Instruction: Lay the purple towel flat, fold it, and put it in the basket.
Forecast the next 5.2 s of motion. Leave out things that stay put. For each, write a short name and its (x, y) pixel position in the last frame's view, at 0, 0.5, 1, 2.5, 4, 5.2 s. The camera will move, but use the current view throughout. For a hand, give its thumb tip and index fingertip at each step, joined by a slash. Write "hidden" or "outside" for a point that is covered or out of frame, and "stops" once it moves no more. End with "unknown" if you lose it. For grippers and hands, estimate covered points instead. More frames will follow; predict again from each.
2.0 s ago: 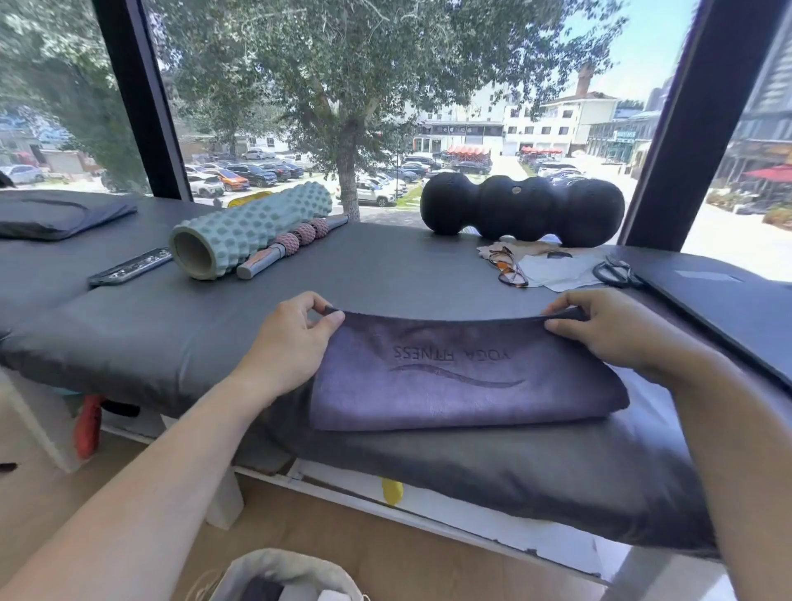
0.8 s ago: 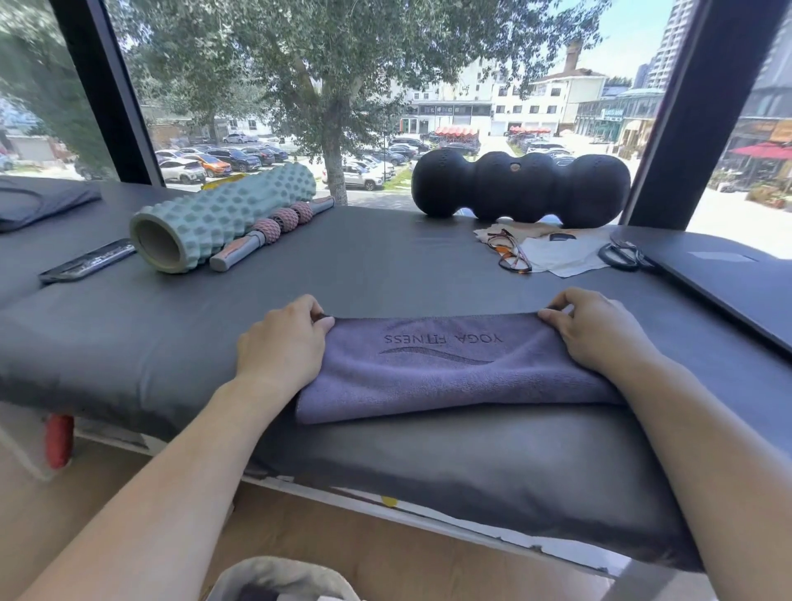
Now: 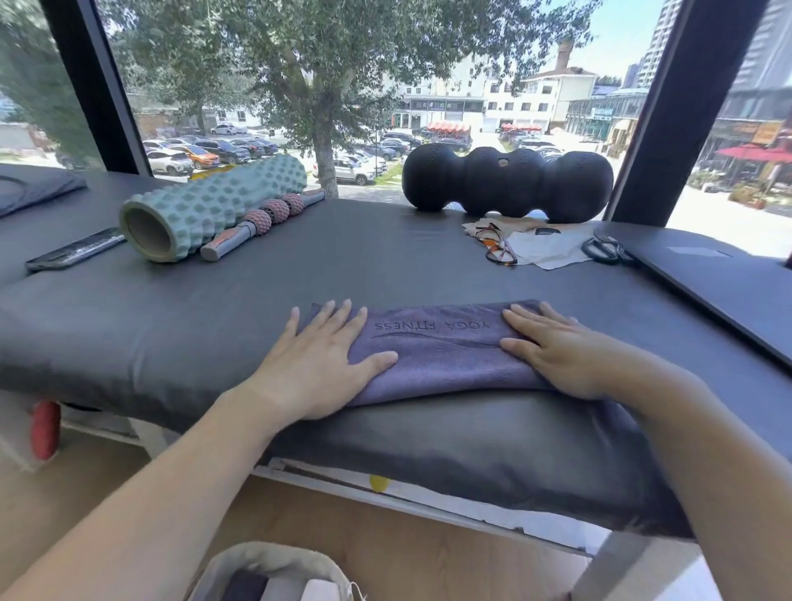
purple towel: (433, 352) (445, 342) (451, 371) (424, 388) (410, 345) (423, 364)
left hand: (392, 352)/(364, 306) (458, 388)/(475, 348) (432, 349)/(434, 327) (417, 322)/(381, 288) (360, 311)/(361, 298) (362, 397)/(338, 389)
right hand: (504, 339)/(504, 308) (532, 343)/(596, 368) (504, 302)/(495, 271) (443, 268)/(432, 240) (439, 311)/(440, 287) (503, 349)/(490, 364)

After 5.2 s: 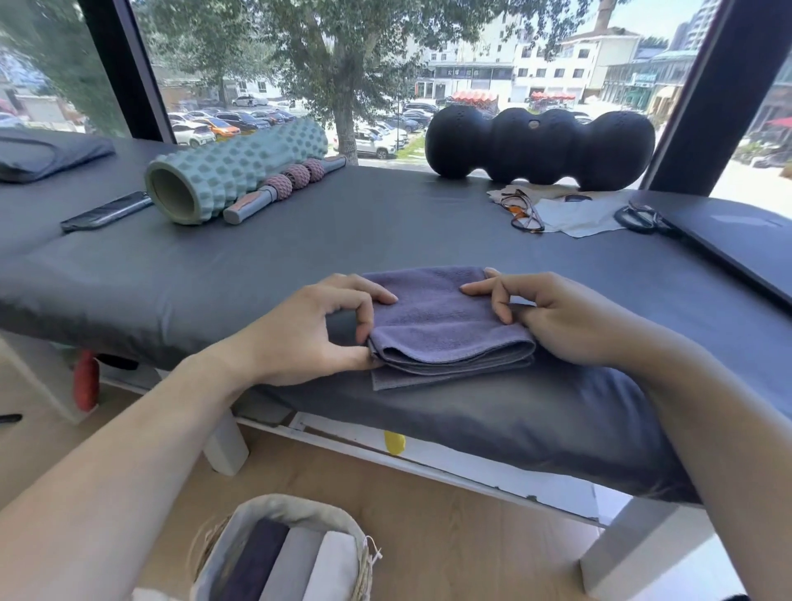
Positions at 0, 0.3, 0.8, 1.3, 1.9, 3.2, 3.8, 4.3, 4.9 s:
purple towel: (443, 325) (444, 322) (415, 333) (410, 342) (415, 343) (444, 329) (430, 304) (431, 297) (433, 292)
left hand: (380, 355)/(358, 345) (410, 332)/(388, 331) (438, 368)/(406, 269) (440, 410)/(402, 272) (439, 412)/(397, 273) (385, 299)/(355, 277) (377, 272)/(365, 251) (378, 292)/(382, 252) (383, 292)/(397, 270)
right hand: (526, 313)/(512, 327) (492, 277)/(461, 280) (425, 313)/(430, 268) (412, 282)/(419, 233) (419, 262)/(441, 222) (455, 289)/(501, 308) (467, 305)/(452, 271) (471, 302)/(456, 271) (476, 295)/(463, 266)

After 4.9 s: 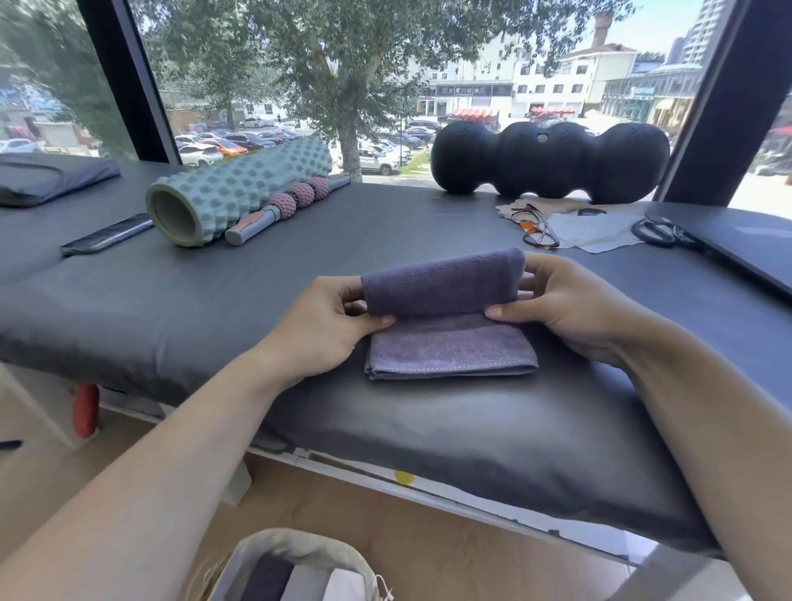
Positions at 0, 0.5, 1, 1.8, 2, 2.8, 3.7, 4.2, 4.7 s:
purple towel: (445, 316) (453, 340) (452, 339) (459, 354) (459, 352) (450, 352) (456, 336) (447, 343) (438, 343)
left hand: (392, 317)/(406, 293) (376, 326)/(397, 327) (378, 323)/(403, 305) (436, 338)/(410, 330) (431, 327)/(441, 305) (424, 329)/(411, 312) (439, 350)/(437, 332) (408, 295)/(382, 290) (441, 346)/(430, 301)
right hand: (493, 319)/(478, 288) (513, 336)/(505, 331) (508, 331)/(504, 318) (476, 311)/(506, 339) (508, 316)/(490, 304) (465, 314)/(486, 273) (476, 368)/(488, 327) (467, 310)/(501, 297) (452, 340)/(437, 292)

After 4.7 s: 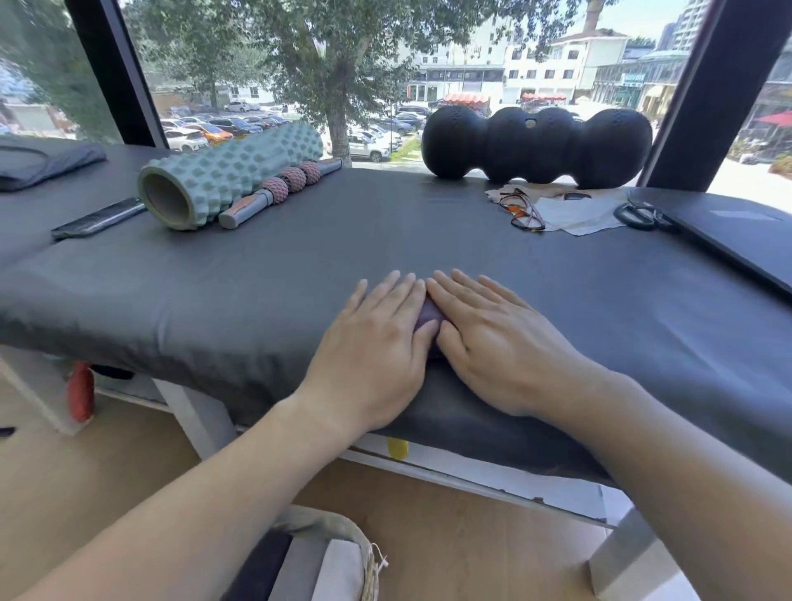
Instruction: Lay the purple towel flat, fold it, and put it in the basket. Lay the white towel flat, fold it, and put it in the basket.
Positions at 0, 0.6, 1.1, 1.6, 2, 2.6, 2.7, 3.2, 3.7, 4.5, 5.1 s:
purple towel: (429, 317) (430, 321) (399, 296) (160, 467) (94, 535) (243, 577) (246, 581) (248, 575) (239, 599) (247, 582) (247, 582)
left hand: (432, 319)/(422, 279) (422, 357)/(373, 281) (397, 346)/(340, 240) (194, 467)/(197, 425) (115, 501)/(128, 486) (166, 521)/(161, 489) (172, 519)/(165, 487) (179, 524)/(173, 490) (166, 536)/(160, 502) (98, 600)/(96, 572) outside
right hand: (443, 314)/(429, 270) (474, 305)/(487, 265) (438, 297)/(445, 187) (109, 522)/(184, 367) (93, 532)/(114, 503) (249, 577)/(258, 575) (251, 584)/(259, 585) (247, 577)/(266, 582) outside/(244, 539) outside outside

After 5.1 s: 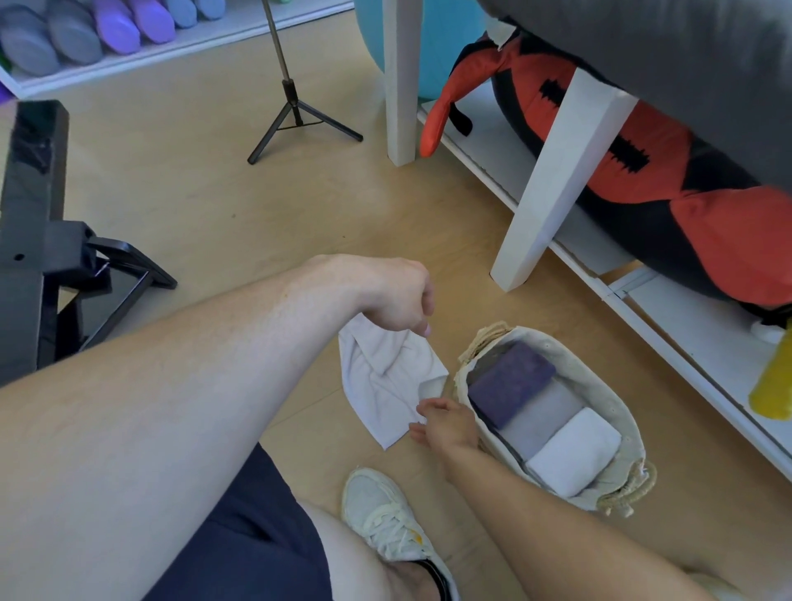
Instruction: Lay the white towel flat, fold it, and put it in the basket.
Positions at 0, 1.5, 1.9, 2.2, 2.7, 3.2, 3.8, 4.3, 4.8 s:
white towel: (389, 375) (491, 469) outside outside hidden outside outside outside outside
left hand: (433, 328)/(430, 309) (634, 515)/(667, 431) outside unknown
right hand: (425, 409)/(419, 408) (623, 432)/(650, 421) unknown

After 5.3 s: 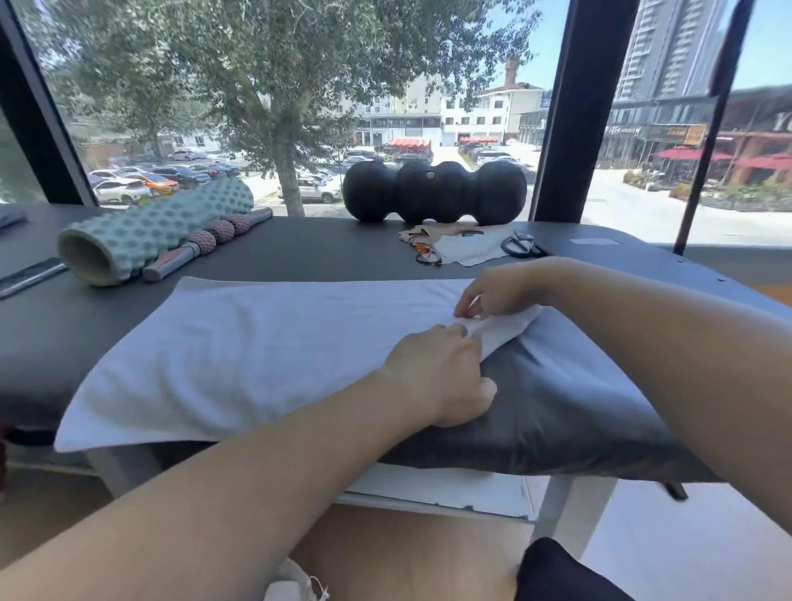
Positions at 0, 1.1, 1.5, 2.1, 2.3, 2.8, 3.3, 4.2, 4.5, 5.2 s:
white towel: (309, 349) (368, 355) (355, 358) (359, 358) (360, 353) (365, 347) (368, 346) (382, 352) (414, 349) (388, 334)
left hand: (477, 373)/(476, 345) (366, 325)/(352, 306) (220, 310)/(176, 306) (180, 284)/(196, 285) (184, 280)/(193, 277) (259, 312)/(248, 293) (208, 311)/(203, 313) unknown
right hand: (486, 313)/(458, 322) (449, 288)/(455, 288) (393, 303)/(405, 286) (402, 298)/(411, 281) (401, 295)/(414, 279) (440, 285)/(458, 272) (507, 290)/(525, 277) (539, 284)/(562, 289) (582, 271)/(597, 282) (401, 176)/(401, 180)

